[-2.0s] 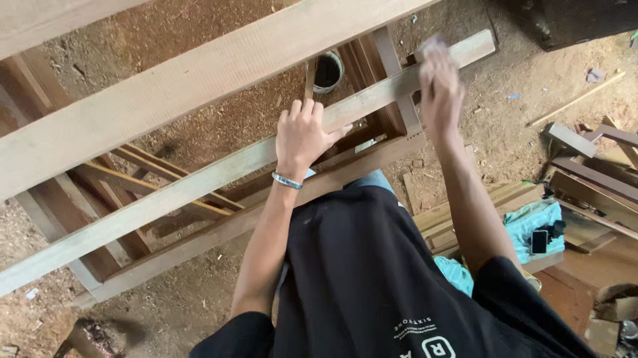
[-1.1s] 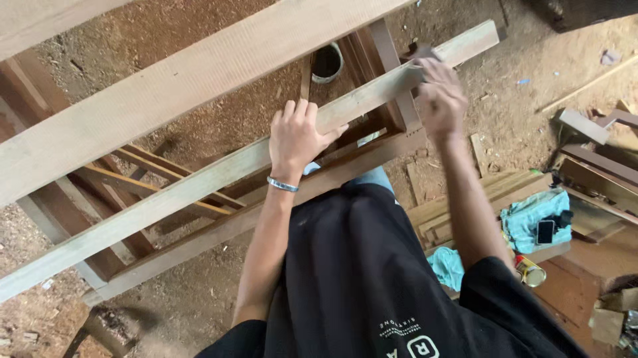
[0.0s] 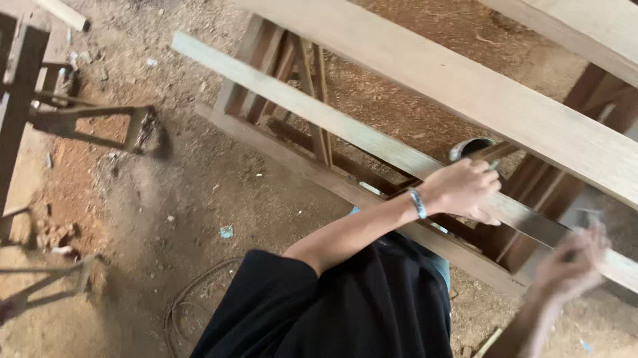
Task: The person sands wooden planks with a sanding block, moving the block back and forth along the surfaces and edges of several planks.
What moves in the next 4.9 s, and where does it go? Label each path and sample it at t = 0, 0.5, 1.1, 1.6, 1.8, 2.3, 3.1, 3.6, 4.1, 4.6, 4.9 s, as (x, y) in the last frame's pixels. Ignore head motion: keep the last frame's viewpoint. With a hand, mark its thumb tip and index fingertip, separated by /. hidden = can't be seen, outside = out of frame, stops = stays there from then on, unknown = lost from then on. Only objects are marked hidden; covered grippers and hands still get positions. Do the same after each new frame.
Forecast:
dark folded sandpaper: (588, 225) (633, 233) (623, 237) outside outside outside outside outside outside (632, 260) outside
left hand: (495, 225)/(479, 186) (477, 176)/(465, 170) (402, 92)/(396, 107) (396, 102)/(393, 118) (389, 100)/(390, 114) (393, 96)/(388, 113) (380, 92)/(378, 109) (390, 96)/(386, 111) (385, 97)/(385, 115) (390, 101)/(389, 119) (387, 101)/(383, 119)
right hand: (580, 238)/(560, 243) (596, 232)/(604, 223) (600, 250)/(608, 232) (626, 275)/outside outside outside outside outside outside (619, 272)/(627, 255) outside

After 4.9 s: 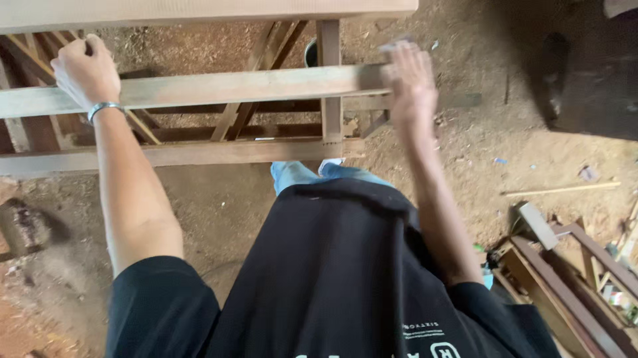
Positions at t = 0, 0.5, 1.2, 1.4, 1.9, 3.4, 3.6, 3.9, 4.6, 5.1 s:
dark folded sandpaper: (400, 54) (353, 76) (409, 72) (370, 62) (376, 80) (365, 60) (315, 74) (366, 52) (303, 32) (322, 29)
left hand: (86, 34)/(104, 57) (82, 35)/(99, 58) (79, 29)/(99, 52) (80, 26)/(100, 50) (87, 32)/(105, 59) (87, 30)/(107, 55) (82, 23)/(100, 49) (105, 21)/(131, 48) (164, 66)/(150, 56) (165, 77)/(141, 61)
right hand: (389, 69)/(389, 50) (348, 99)/(350, 78) (400, 88)/(394, 74) (374, 79)/(371, 62) (372, 92)/(366, 73) (349, 76)/(347, 59) (307, 97)/(308, 71) (347, 56)/(349, 41) (290, 46)/(296, 42) (311, 37)/(313, 27)

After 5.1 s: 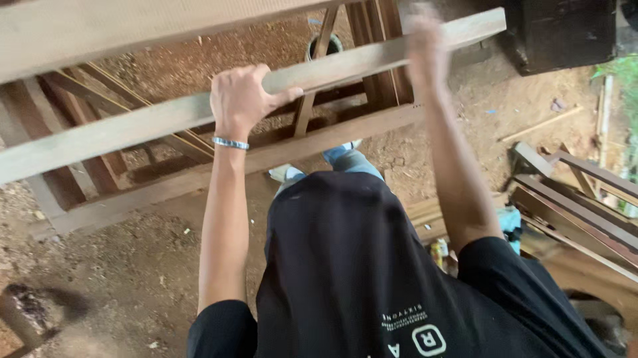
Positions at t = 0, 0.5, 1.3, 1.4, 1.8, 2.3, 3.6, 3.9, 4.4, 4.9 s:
dark folded sandpaper: (422, 20) (464, 23) (381, 61) (394, 51) (378, 60) (380, 69) (377, 66) (274, 92) (293, 106) (360, 81)
left hand: (301, 92)/(262, 81) (304, 97)/(264, 89) (298, 97)/(265, 82) (297, 92)/(267, 80) (347, 74)/(333, 50) (392, 68)/(384, 58) (378, 86)/(379, 58) (290, 97)/(284, 76) (296, 122)/(309, 98) (367, 99)/(368, 68)
right hand: (411, 29)/(408, 19) (448, 38)/(452, 18) (382, 75)/(376, 61) (395, 71)/(388, 55) (406, 48)/(387, 57) (407, 51)/(388, 71) (395, 25)/(403, 39) (392, 24)/(395, 37) (388, 28)/(401, 44) (390, 32)/(398, 43)

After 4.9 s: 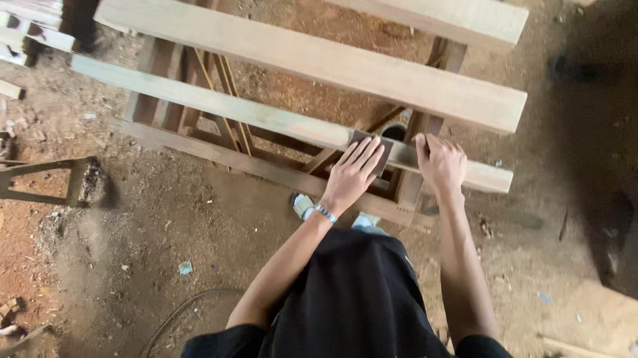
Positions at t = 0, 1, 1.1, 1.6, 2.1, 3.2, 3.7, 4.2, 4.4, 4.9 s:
dark folded sandpaper: (370, 153) (372, 123) (371, 127) (273, 107) (295, 107) (250, 101) (244, 103) (273, 117) (207, 86) (286, 115)
left hand: (369, 171)/(379, 146) (377, 140)/(380, 121) (376, 140)/(377, 118) (284, 116)/(286, 98) (307, 117)/(309, 95) (267, 111)/(268, 91) (246, 124)/(251, 101) (271, 127)/(274, 111) (219, 101)/(224, 85) (281, 124)/(293, 113)
right hand: (421, 137)/(426, 151) (432, 118)/(437, 135) (427, 119)/(435, 132) (433, 123)/(433, 138) (432, 116)/(429, 131) (436, 117)/(427, 133) (438, 112)/(429, 132) (437, 120)/(431, 138) (431, 128)/(427, 143) (433, 128)/(431, 138)

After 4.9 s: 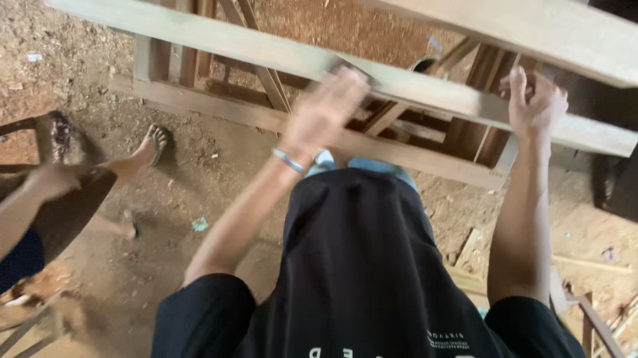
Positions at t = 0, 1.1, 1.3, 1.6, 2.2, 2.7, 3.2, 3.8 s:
dark folded sandpaper: (350, 77) (449, 80) (348, 51) (423, 63) (393, 73) (422, 78) (362, 110) (342, 52)
left hand: (342, 89)/(363, 75) (448, 92)/(472, 71) (361, 63)/(375, 34) (428, 83)/(450, 52) (389, 93)/(408, 64) (428, 92)/(438, 71) (358, 129)/(358, 107) (347, 79)/(349, 45)
right hand: (521, 70)/(510, 81) (497, 70)/(501, 78) (501, 68)/(501, 78) (494, 66)/(494, 78) (512, 69)/(508, 80) (510, 67)/(508, 73) (512, 67)/(510, 80) (509, 65)/(504, 79)

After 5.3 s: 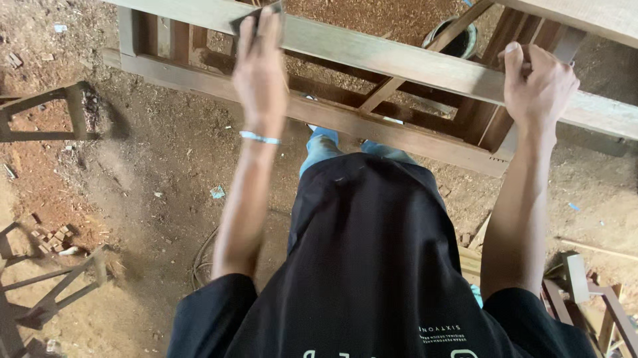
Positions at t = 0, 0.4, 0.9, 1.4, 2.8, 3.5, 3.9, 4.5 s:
dark folded sandpaper: (259, 24) (279, 26) (281, 29) (305, 40) (408, 53) (374, 46) (333, 23) (293, 46)
left hand: (272, 51)/(276, 13) (284, 53)/(290, 21) (279, 50)/(296, 30) (304, 64)/(322, 37) (402, 76)/(424, 47) (369, 65)/(394, 43) (331, 41)/(344, 23) (290, 52)/(300, 26)
right hand: (520, 58)/(518, 77) (518, 51)/(510, 74) (529, 50)/(523, 67) (525, 43)/(523, 54) (508, 44)/(509, 60) (507, 32)/(499, 51) (504, 29)/(499, 56) (470, 26)/(465, 34)

